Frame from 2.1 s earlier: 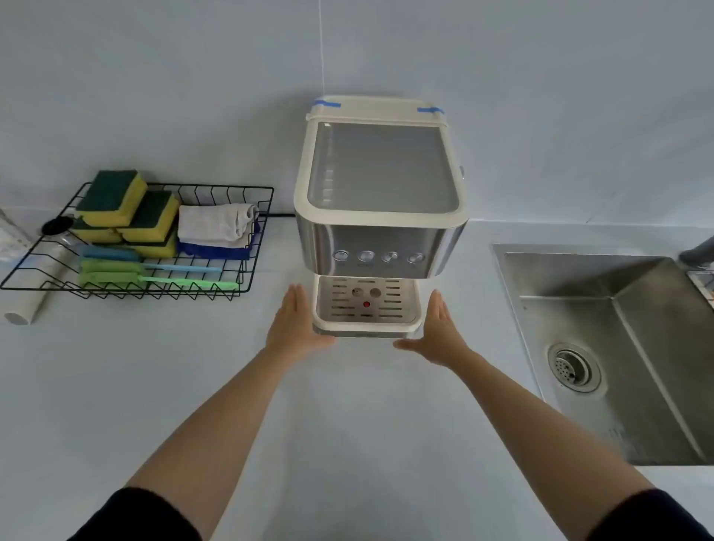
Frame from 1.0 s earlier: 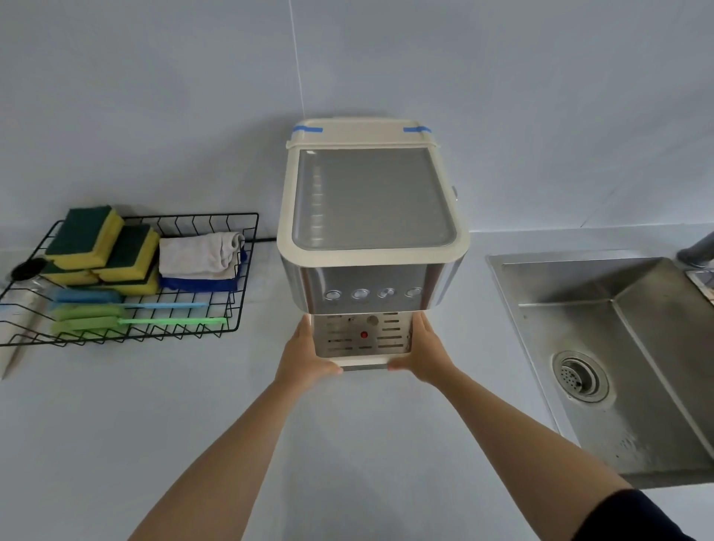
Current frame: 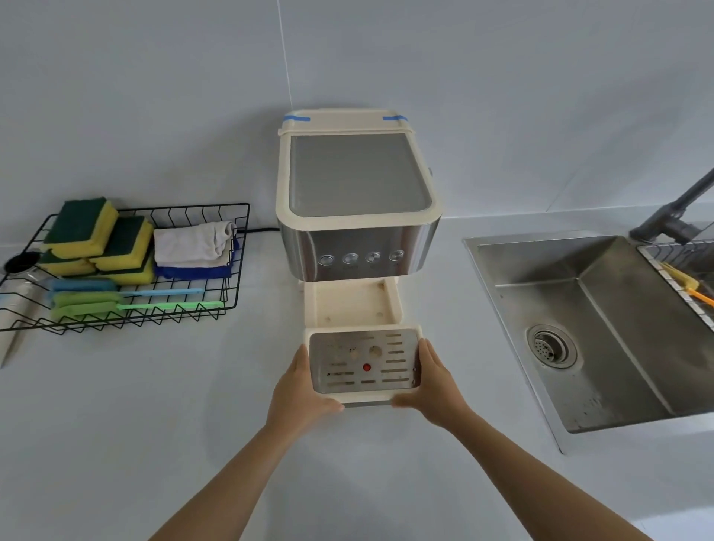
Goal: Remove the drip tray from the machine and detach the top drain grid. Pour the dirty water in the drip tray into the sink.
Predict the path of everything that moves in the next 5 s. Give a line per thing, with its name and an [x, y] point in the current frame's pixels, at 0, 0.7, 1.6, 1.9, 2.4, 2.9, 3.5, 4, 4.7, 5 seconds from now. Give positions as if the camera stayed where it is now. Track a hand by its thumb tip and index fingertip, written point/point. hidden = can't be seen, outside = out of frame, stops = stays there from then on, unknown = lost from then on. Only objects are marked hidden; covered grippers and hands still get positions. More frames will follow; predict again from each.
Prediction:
cream drip tray with red float: [365, 365] [466, 417] [490, 430] [490, 430] [490, 430] [490, 430] [490, 430] [490, 430] [490, 429] [495, 405]
slotted metal drain grid: [365, 360] [466, 414] [493, 424] [490, 424] [491, 421] [480, 348] [465, 352] stops
left hand: [348, 404]/[326, 351] [456, 466]/[423, 393] [499, 455]/[472, 398] [495, 451]/[476, 408] [498, 452]/[476, 410] [476, 375]/[463, 338] [463, 375]/[452, 348] [426, 381]/[412, 341] [468, 492]/[445, 399] [467, 463]/[430, 368]
right hand: [387, 398]/[402, 346] [497, 463]/[505, 405] [518, 447]/[500, 401] [513, 445]/[492, 408] [521, 453]/[497, 407] [505, 374]/[484, 339] [490, 372]/[472, 348] [530, 391]/[513, 332] [549, 477]/[532, 371] [558, 449]/[548, 346]

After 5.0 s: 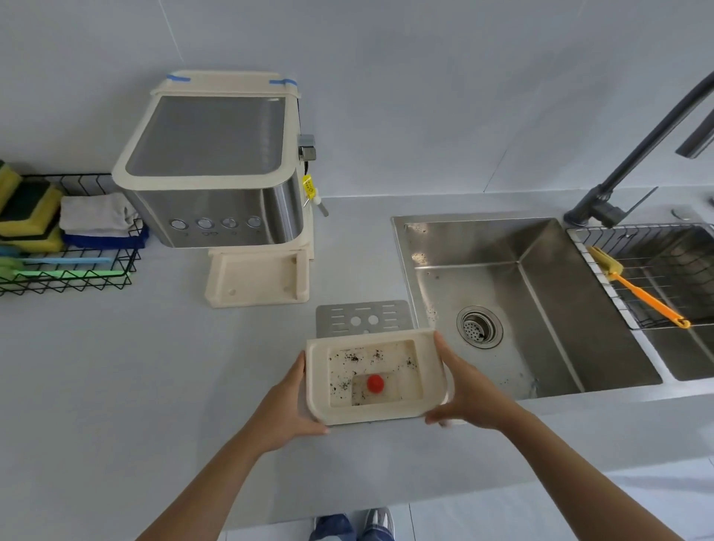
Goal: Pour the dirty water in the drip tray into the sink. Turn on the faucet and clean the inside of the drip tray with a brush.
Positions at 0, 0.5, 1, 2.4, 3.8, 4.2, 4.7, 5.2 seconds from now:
cream drip tray with red float: [375, 377] [422, 321] [497, 299] [522, 271] [531, 276] [553, 266] [559, 261] [542, 261]
left hand: [333, 430]/[313, 340] [376, 365]/[357, 276] [492, 348]/[440, 269] [544, 222]/[489, 230] [542, 220]/[520, 224] [527, 219]/[514, 229] [524, 228]/[522, 239] [511, 234]/[507, 240]
right hand: [422, 420]/[431, 321] [469, 370]/[482, 280] [556, 340]/[533, 269] [583, 311]/[532, 312] [578, 316]/[545, 320] [601, 313]/[590, 266] [612, 297]/[604, 239] [627, 237]/[624, 224]

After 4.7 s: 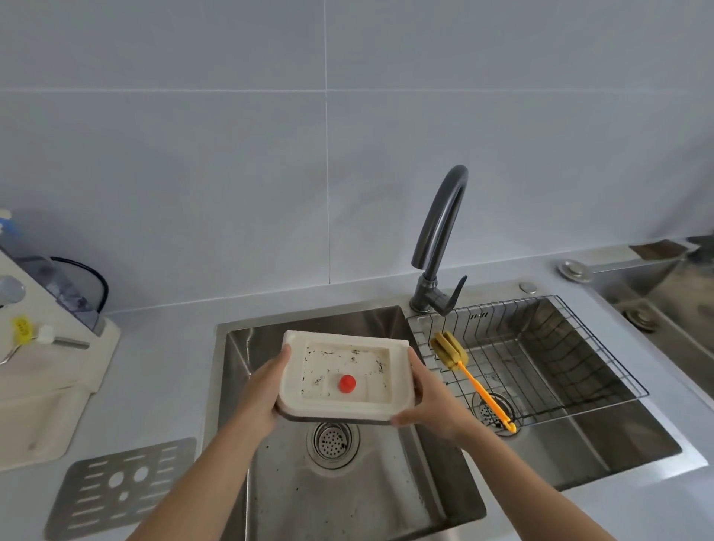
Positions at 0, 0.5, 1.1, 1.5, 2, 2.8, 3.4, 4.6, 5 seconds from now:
cream drip tray with red float: [346, 377] [342, 373] [364, 371] [368, 365] [368, 358] [372, 354] [377, 348] [398, 359] [406, 357]
sponge brush with orange handle: [472, 379] [472, 379] [472, 379] [472, 379] [472, 379] [472, 379] [471, 377] [460, 351] [426, 357]
left hand: [293, 347]/[305, 356] [290, 352]/[299, 355] [311, 352]/[322, 356] [315, 348]/[325, 352] [316, 340]/[324, 345] [320, 337]/[331, 342] [322, 333]/[332, 336] [343, 345]/[352, 350] [353, 338]/[363, 341]
right hand: [385, 425]/[384, 350] [402, 348]/[417, 325] [449, 273]/[445, 292] [452, 285]/[447, 287] [456, 287]/[448, 293] [454, 292]/[447, 303] [477, 401]/[478, 402] [490, 373]/[455, 340] [455, 377]/[421, 348]

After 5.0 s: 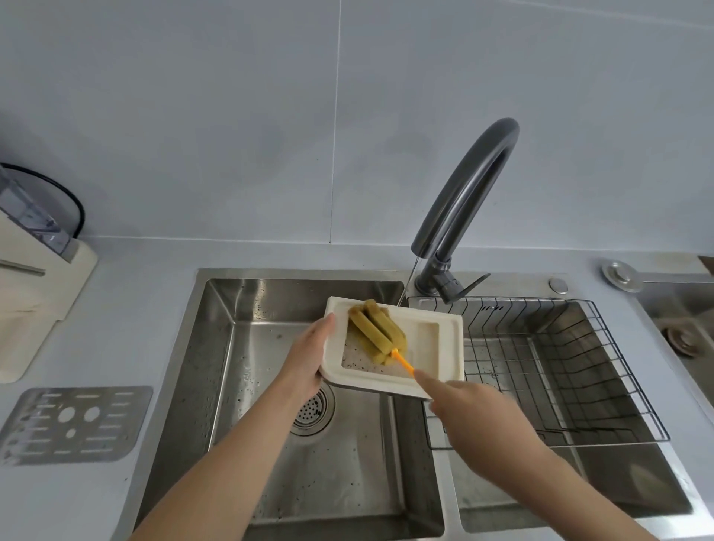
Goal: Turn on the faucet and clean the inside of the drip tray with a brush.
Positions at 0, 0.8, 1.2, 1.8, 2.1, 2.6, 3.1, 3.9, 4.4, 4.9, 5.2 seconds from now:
cream drip tray with red float: [393, 348] [372, 340] [373, 336] [364, 330] [350, 331] [332, 320] [342, 313] [432, 300] [445, 292] [377, 288] [344, 302]
sponge brush with orange handle: [407, 366] [401, 361] [394, 379] [397, 345] [403, 353] [428, 323] [428, 359] [461, 330] [495, 349] [431, 340] [448, 339]
left hand: [335, 316]/[347, 320] [314, 307]/[328, 305] [320, 299]/[331, 294] [311, 294]/[321, 286] [299, 296]/[306, 289] [278, 288]/[284, 278] [289, 284]/[290, 272] [376, 256]/[389, 259] [395, 252]/[406, 256] [318, 252]/[329, 247] [286, 270]/[298, 266]
right hand: [439, 392]/[407, 348] [435, 375]/[401, 342] [444, 389]/[388, 360] [450, 349]/[391, 324] [454, 347]/[393, 329] [479, 326]/[420, 302] [461, 364]/[420, 342] [503, 388]/[470, 349] [580, 431]/[516, 373] [520, 414]/[454, 360] [543, 413]/[475, 366]

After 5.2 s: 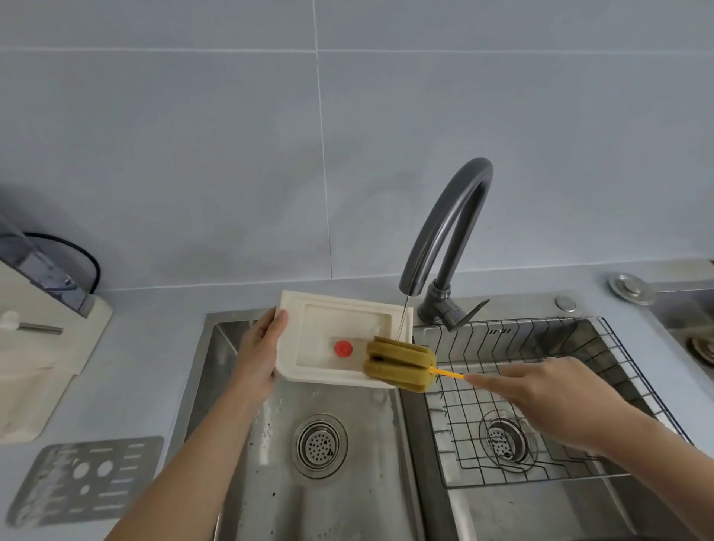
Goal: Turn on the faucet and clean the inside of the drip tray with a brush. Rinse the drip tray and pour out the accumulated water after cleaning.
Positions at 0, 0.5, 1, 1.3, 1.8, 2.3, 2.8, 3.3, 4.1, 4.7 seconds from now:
cream drip tray with red float: [344, 339] [343, 342] [349, 347] [341, 345] [316, 335] [348, 348] [354, 350] [354, 351] [333, 367] [297, 446]
sponge brush with orange handle: [446, 373] [424, 346] [428, 382] [433, 382] [493, 416] [512, 402] [466, 406] stops
left hand: [286, 312]/[296, 307] [286, 315]/[290, 305] [299, 322]/[303, 310] [291, 319]/[290, 309] [256, 318]/[260, 314] [282, 326]/[288, 327] [287, 326]/[293, 328] [290, 327]/[296, 330] [267, 338]/[279, 347] [238, 402]/[253, 417]
right hand: [554, 444]/[479, 398] [480, 356]/[421, 329] [472, 381]/[435, 370] [469, 380]/[433, 373] [532, 434]/[492, 416] [532, 432]/[515, 404] [476, 429]/[468, 410] [466, 299]/[479, 296] [403, 364]/[407, 329] [364, 467]/[351, 447]

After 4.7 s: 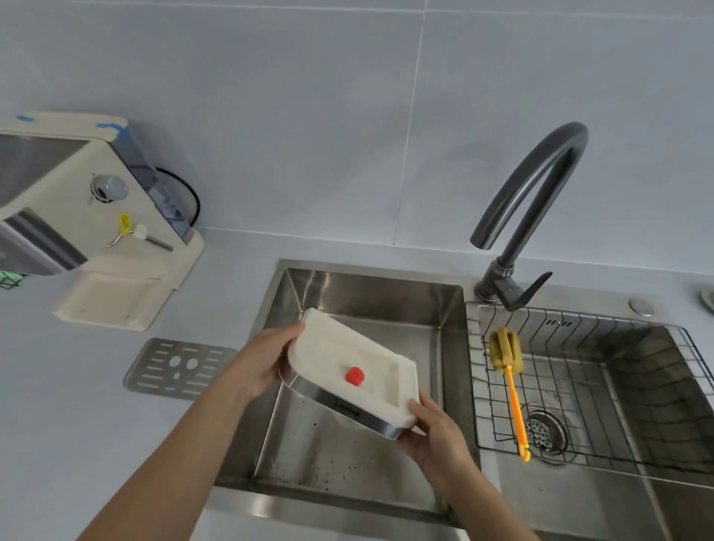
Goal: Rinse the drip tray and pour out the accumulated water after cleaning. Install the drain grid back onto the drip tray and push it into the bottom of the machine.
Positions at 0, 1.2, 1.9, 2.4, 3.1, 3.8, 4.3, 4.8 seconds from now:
cream drip tray with red float: [350, 373] [366, 383] [366, 382] [360, 420] [369, 309] [314, 356] [160, 406] [115, 441]
left hand: [306, 326]/[317, 341] [367, 300]/[352, 318] [338, 317]/[328, 338] [320, 366]/[312, 377] [305, 291]/[317, 306] [240, 341]/[252, 353] [97, 387]/[108, 408] [65, 420]/[42, 447]
right hand: [406, 404]/[398, 384] [369, 445]/[344, 438] [406, 429]/[390, 427] [405, 454]/[392, 454] [437, 319]/[442, 278] [377, 365]/[372, 323] [214, 421]/[215, 381] [161, 466]/[192, 423]

